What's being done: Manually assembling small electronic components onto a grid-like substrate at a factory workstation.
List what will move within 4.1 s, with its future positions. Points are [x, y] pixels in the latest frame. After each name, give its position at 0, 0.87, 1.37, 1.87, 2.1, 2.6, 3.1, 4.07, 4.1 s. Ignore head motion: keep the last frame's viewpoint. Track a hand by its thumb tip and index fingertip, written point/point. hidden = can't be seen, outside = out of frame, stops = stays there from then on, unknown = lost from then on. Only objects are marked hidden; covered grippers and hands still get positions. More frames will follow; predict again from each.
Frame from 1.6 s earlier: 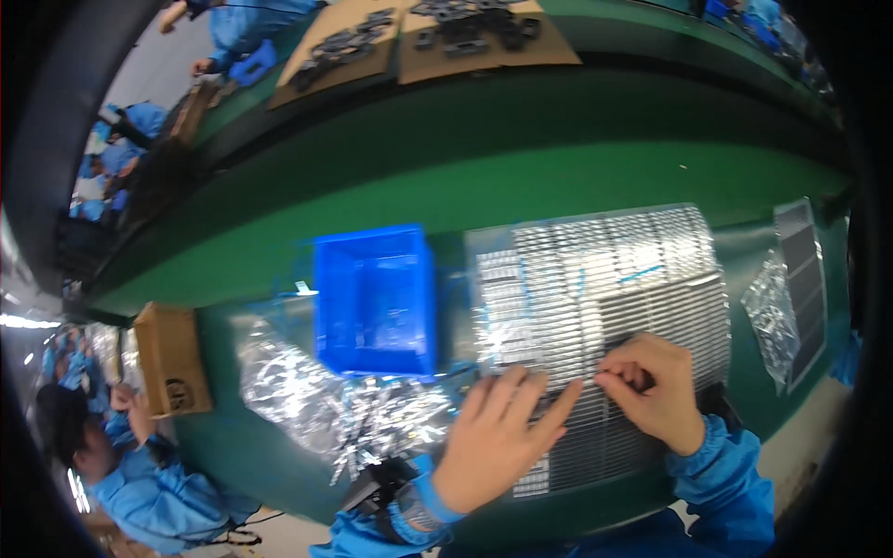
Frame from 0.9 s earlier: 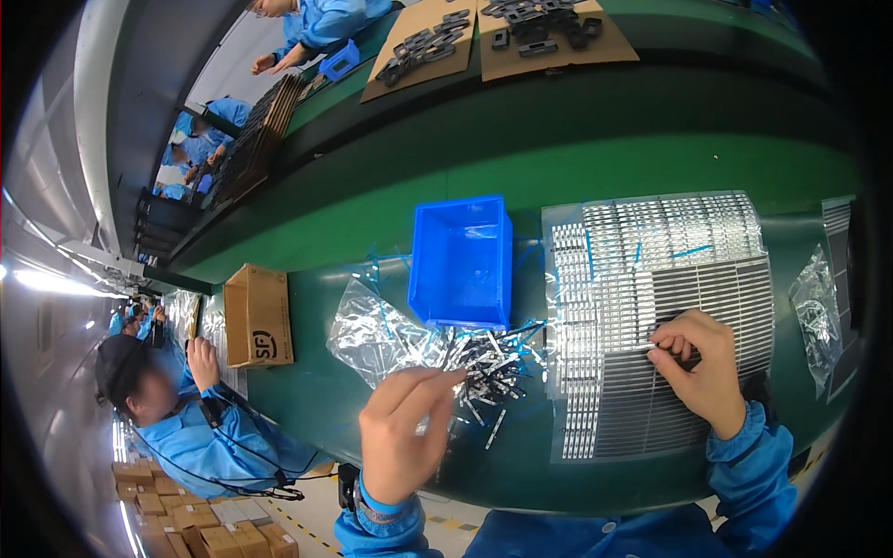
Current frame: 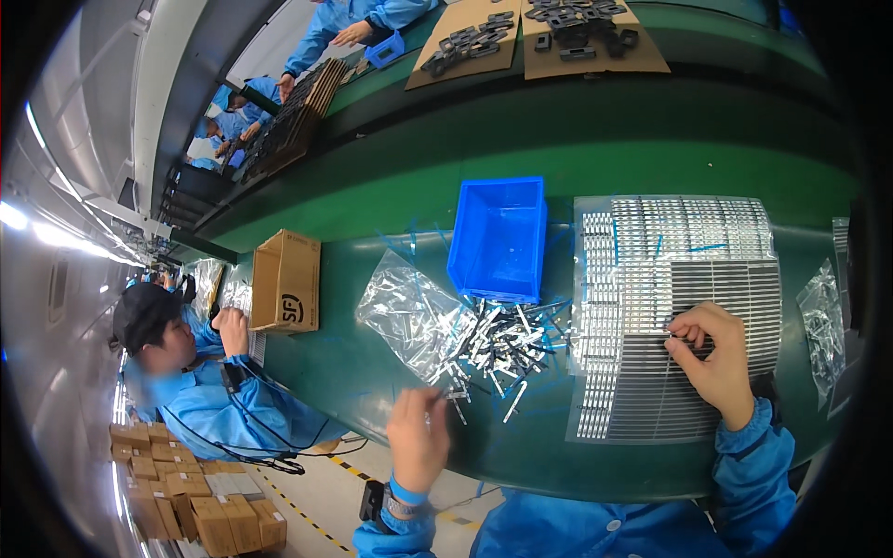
thin silver metal strip: hidden hidden hidden hidden hidden [624, 364] [641, 334] [643, 363] [642, 363]
left hand: [437, 403]/[433, 397] [448, 331]/[451, 326] [455, 327]/[457, 321] [460, 348]/[464, 325] [476, 338]/[476, 338] [609, 373]/[604, 372] [584, 337]/[563, 347] [634, 367]/[630, 362] [633, 367]/[630, 362]
right hand: [672, 345]/[677, 330] [669, 350]/[674, 335] [669, 351]/[675, 337] [668, 349]/[673, 335] [669, 351]/[675, 335] [645, 388]/[648, 347] [665, 344]/[669, 335] [651, 368]/[653, 353] [651, 369]/[652, 354]

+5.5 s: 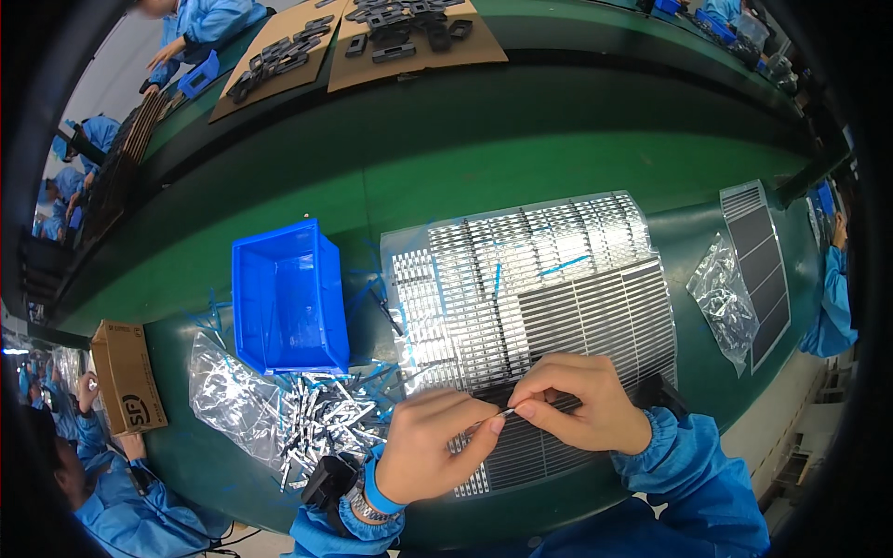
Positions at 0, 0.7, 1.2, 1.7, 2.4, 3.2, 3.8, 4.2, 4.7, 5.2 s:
thin silver metal strip: [507, 412] [507, 415] [509, 426] [514, 436] [515, 419] [511, 416] [511, 413] [516, 436] [522, 451] [511, 413]
left hand: [500, 422]/[493, 419] [499, 423]/[490, 422] [505, 433]/[499, 428] [513, 455]/[508, 447] [504, 434]/[503, 428] [495, 423]/[492, 414] [492, 425]/[491, 414] [500, 440]/[500, 428] [508, 457]/[506, 451] [488, 433]/[489, 426]
right hand: [517, 411]/[515, 400] [519, 413]/[516, 404] [521, 421]/[516, 414] [517, 417]/[515, 414] [527, 408]/[522, 403] [526, 412]/[523, 409] [526, 405]/[523, 402] [521, 414]/[520, 408] [509, 424]/[507, 418] [528, 414]/[527, 396]

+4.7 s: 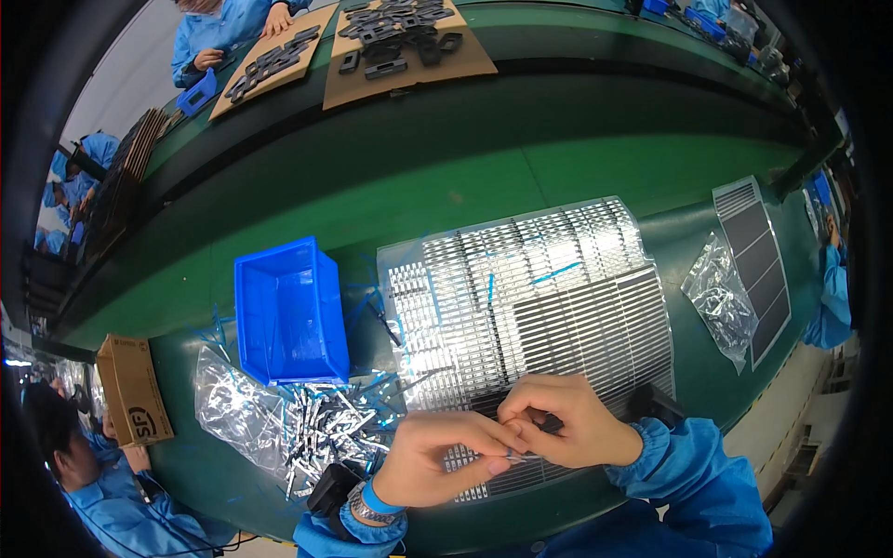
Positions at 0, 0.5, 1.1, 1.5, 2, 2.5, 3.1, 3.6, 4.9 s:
thin silver metal strip: [519, 455] [506, 418] [506, 403] [503, 399] stops
left hand: [505, 462]/[502, 456] [486, 439]/[486, 432] [457, 428]/[457, 416] [462, 437]/[474, 412] [447, 436]/[472, 404] [447, 439]/[476, 408] [447, 443]/[479, 403] [446, 443]/[480, 404] [457, 435]/[495, 397]
right hand: [506, 430]/[504, 423] [524, 419]/[521, 401] [543, 403]/[542, 389] [540, 402]/[537, 388] [539, 401]/[536, 388] [540, 402]/[537, 390] [537, 399]/[535, 388] [533, 401]/[531, 387] [531, 400]/[524, 382]

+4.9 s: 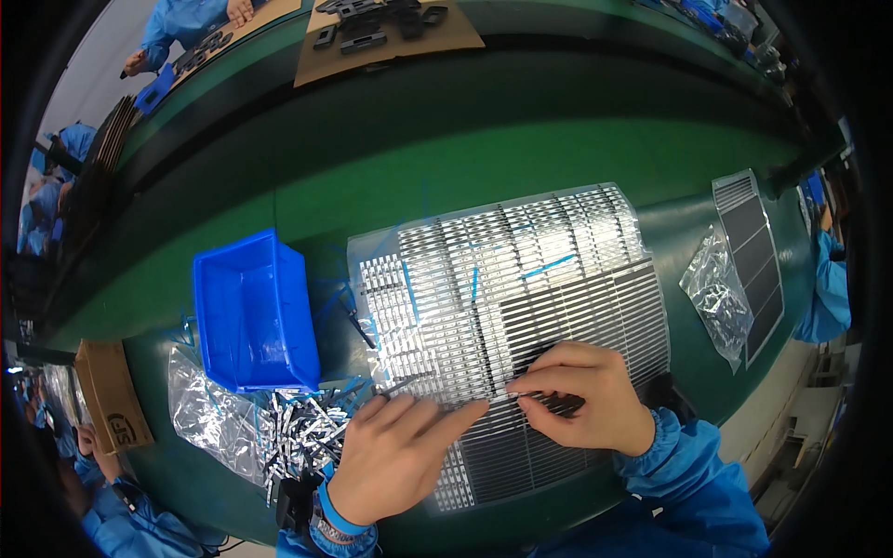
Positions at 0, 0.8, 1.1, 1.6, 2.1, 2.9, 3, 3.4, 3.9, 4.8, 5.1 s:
thin silver metal strip: hidden [486, 442] [488, 442] [498, 458] [503, 469] [493, 446] [490, 445] [515, 430] [500, 447] [493, 452] [493, 452]
left hand: [441, 442]/[482, 401] [481, 453]/[492, 418] [482, 446]/[476, 440] [490, 464]/[486, 449] [496, 479]/[497, 474] [464, 457]/[466, 456] [453, 461]/[455, 456] [214, 430]/[208, 409] [471, 468]/[455, 442] [465, 466]/[455, 468] [465, 464]/[453, 468]
right hand: [520, 404]/[513, 385] [497, 452]/[497, 430] [499, 444]/[495, 432] [504, 452]/[498, 441] [502, 451]/[496, 441] [512, 441]/[513, 429] [513, 438]/[519, 425] [535, 421]/[545, 406] [521, 443]/[529, 424] [517, 450]/[519, 433] [516, 452]/[520, 433]

